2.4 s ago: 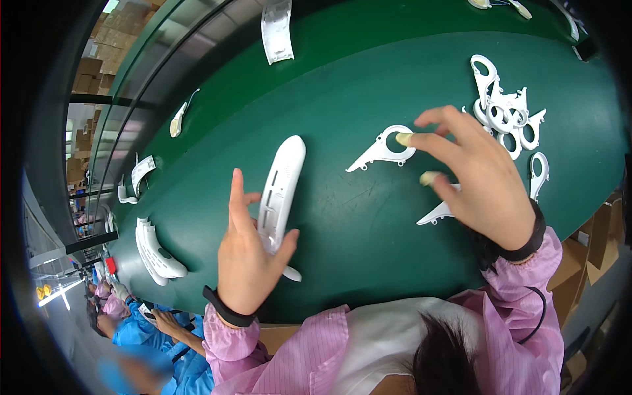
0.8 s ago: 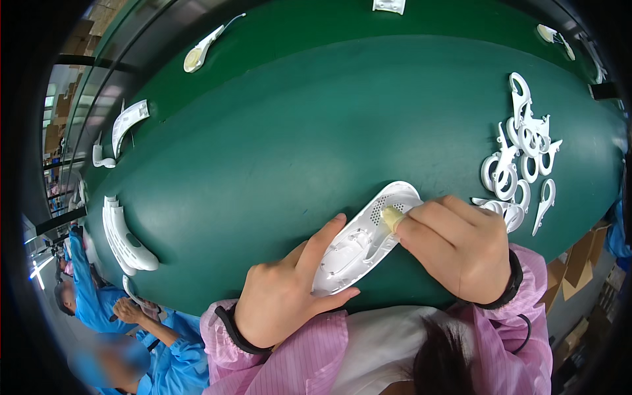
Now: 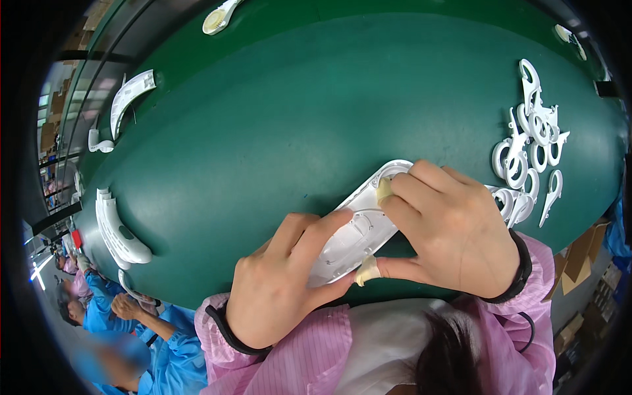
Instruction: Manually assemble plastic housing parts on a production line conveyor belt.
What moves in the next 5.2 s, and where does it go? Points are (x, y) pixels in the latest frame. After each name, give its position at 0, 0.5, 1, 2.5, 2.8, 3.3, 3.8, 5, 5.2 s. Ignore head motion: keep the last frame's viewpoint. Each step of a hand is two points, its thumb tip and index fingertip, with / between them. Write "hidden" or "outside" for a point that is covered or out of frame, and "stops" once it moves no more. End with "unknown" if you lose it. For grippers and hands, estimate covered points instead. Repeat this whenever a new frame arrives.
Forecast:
white curved housing shell: (357, 225) (359, 220) (348, 225) (325, 104) outside hidden hidden hidden hidden
white curved housing shell: (128, 97) (128, 97) (128, 97) (128, 97) (182, 39) (222, 11) (238, 10) (345, 186) (360, 198)
white ring bracket: (370, 212) (378, 212) (355, 210) hidden hidden hidden hidden hidden hidden
left hand: (350, 277)/(333, 215) (344, 287)/(345, 206) (341, 285)/(298, 185) (268, 158)/(235, 70) outside (201, 19)/outside (216, 23)/(214, 15) (335, 226)/(301, 140) (299, 211)/(313, 165)
right hand: (385, 267)/(395, 209) (412, 222)/(401, 194) (408, 215)/(391, 190) (446, 366)/(479, 266) (525, 365)/(580, 240) (577, 340)/(593, 206) unknown

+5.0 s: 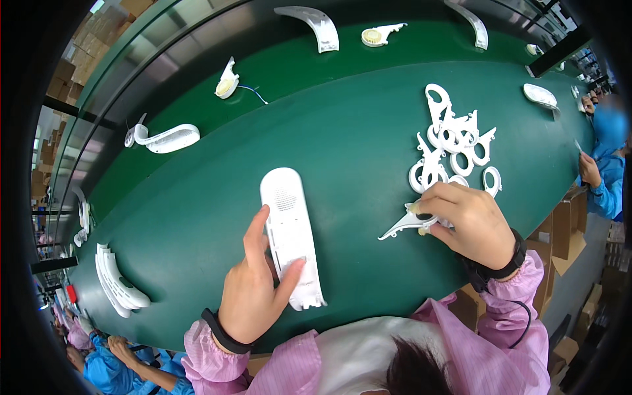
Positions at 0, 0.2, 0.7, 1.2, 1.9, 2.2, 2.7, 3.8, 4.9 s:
white curved housing shell: (291, 237) (303, 243) (281, 256) (300, 260) (300, 267) (309, 261) (263, 260) (258, 75) (229, 236)
white ring bracket: (409, 222) (401, 230) (319, 249) (318, 237) (294, 252) (299, 257) hidden hidden (312, 343)
left hand: (293, 269)/(255, 210) (263, 260)/(265, 226) (293, 297)/(270, 243) (295, 312)/(257, 274) (296, 307)/(260, 251) (285, 312)/(277, 261) (272, 309)/(266, 256) (455, 117)/(403, 10) (360, 342)/(364, 270)
right hand: (429, 229)/(422, 212) (424, 231)/(414, 217) (339, 255)/(350, 244) (348, 238)/(347, 227) (313, 257)/(330, 242) (315, 282)/(329, 256) (325, 260)/(334, 254) (548, 299)/(489, 163) (346, 331)/(283, 264)

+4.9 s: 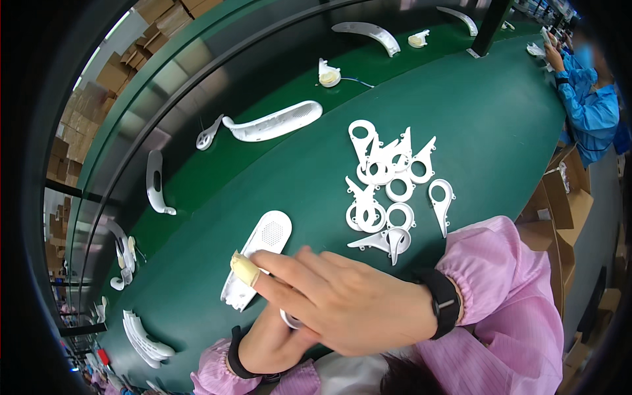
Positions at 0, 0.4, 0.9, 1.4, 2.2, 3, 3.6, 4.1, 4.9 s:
white curved housing shell: (276, 121) (276, 121) (276, 121) (276, 121) (276, 121) (213, 289) (254, 343) (240, 346) (243, 347)
white ring bracket: (290, 319) (319, 344) (273, 366) outside hidden hidden hidden hidden hidden
white ring bracket: hidden hidden (354, 201) (331, 248) (295, 311) (319, 309) (259, 335) (246, 336) (254, 341)
left hand: (325, 320)/(319, 272) (317, 339)/(302, 307) (282, 373)/(268, 367) outside (229, 168)/(223, 138) (190, 291)/(190, 276) (263, 370)/(238, 339) (254, 370)/(223, 329) (255, 368)/(243, 338)
right hand: (308, 310)/(255, 266) (355, 226)/(328, 199) (371, 211)/(353, 209) (352, 223)/(327, 216) (326, 312)/(312, 304) (330, 305)/(326, 302) (285, 339)/(268, 331) (263, 344)/(255, 336) (272, 359)/(259, 340)

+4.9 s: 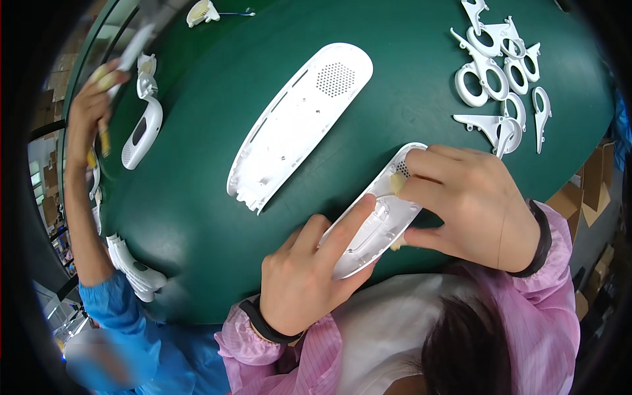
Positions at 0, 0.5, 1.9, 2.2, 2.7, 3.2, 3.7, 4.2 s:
white curved housing shell: (375, 214) (378, 204) hidden hidden hidden hidden outside (369, 218)
white ring bracket: (387, 202) (389, 188) hidden hidden hidden hidden hidden hidden
white ring bracket: (511, 120) (511, 120) (511, 120) (486, 132) (491, 135) (501, 131) (550, 147) (425, 197)
white ring bracket: (491, 128) (491, 128) (533, 171) (534, 194) stops
left hand: (357, 259)/(363, 200) (357, 256)/(359, 193) outside outside outside outside (181, 0)/outside (333, 276)/(349, 237)
right hand: (410, 232)/(410, 195) (419, 210)/(410, 185) (541, 179)/(541, 144) (528, 153)/(525, 127) (522, 149)/(519, 135) (531, 150)/(526, 125) (571, 151)/(578, 131) (466, 216)/(473, 203)

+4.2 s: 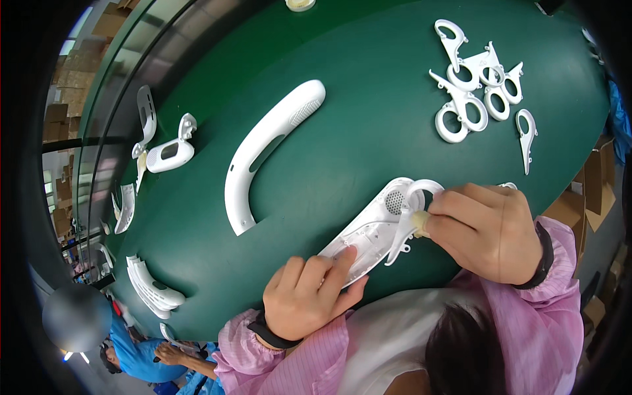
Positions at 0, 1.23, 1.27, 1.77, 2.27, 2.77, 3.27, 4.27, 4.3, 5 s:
white curved housing shell: (367, 235) (281, 24) stops
white curved housing shell: (170, 154) (128, 126) (111, 141) (345, 252) (369, 249) (371, 256) (359, 261) (346, 271) (344, 272) (329, 276)
white ring bracket: (412, 217) (514, 171) (512, 169) (481, 173) (454, 207) (380, 246) (372, 256) (359, 266) (356, 266) (340, 280)
left hand: (345, 280)/(353, 249) (152, 129)/(145, 125) (136, 133)/(129, 130) (270, 279)/(249, 266) (311, 262)/(299, 251) (357, 302)/(336, 224) (339, 300)/(356, 244) (326, 310)/(332, 258) (325, 310)/(331, 258) (310, 314)/(319, 275)
right hand: (436, 229)/(437, 219) (511, 180)/(518, 168) (513, 180)/(519, 168) (483, 187)/(494, 177) (468, 220)/(473, 210) (415, 253)/(416, 242) (386, 281)/(395, 250) (397, 282)/(394, 270) (397, 281)/(393, 270) (372, 294)/(374, 286)

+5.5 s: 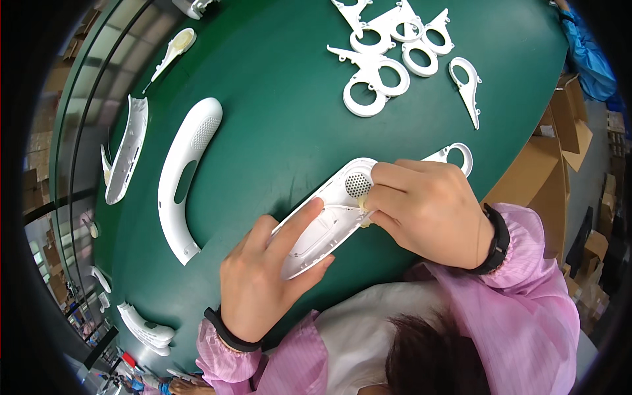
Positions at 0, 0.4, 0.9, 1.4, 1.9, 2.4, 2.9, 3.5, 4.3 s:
white curved housing shell: (324, 219) (117, 145) (145, 114) stops
white curved housing shell: (196, 7) (196, 7) outside (167, 12) (299, 277) (323, 272) (323, 275) (307, 282) (321, 271)
white ring bracket: (466, 87) (445, 103) (451, 116) (454, 110) (425, 162) (343, 256) stops
left hand: (311, 263)/(311, 204) (125, 199)/(92, 157) (242, 7)/outside (104, 39)/(102, 47) (252, 306)/(237, 289) (315, 309)/(270, 257) (310, 314)/(260, 257) (304, 319)/(260, 268) (302, 311)/(286, 270)
right hand: (375, 218)/(380, 207) (491, 114)/(468, 96) (488, 107)/(479, 99) (480, 105)/(475, 82) (446, 159)/(435, 132) (350, 275)/(339, 259) (352, 277)/(336, 266) (324, 286)/(311, 269) (349, 283)/(357, 277)

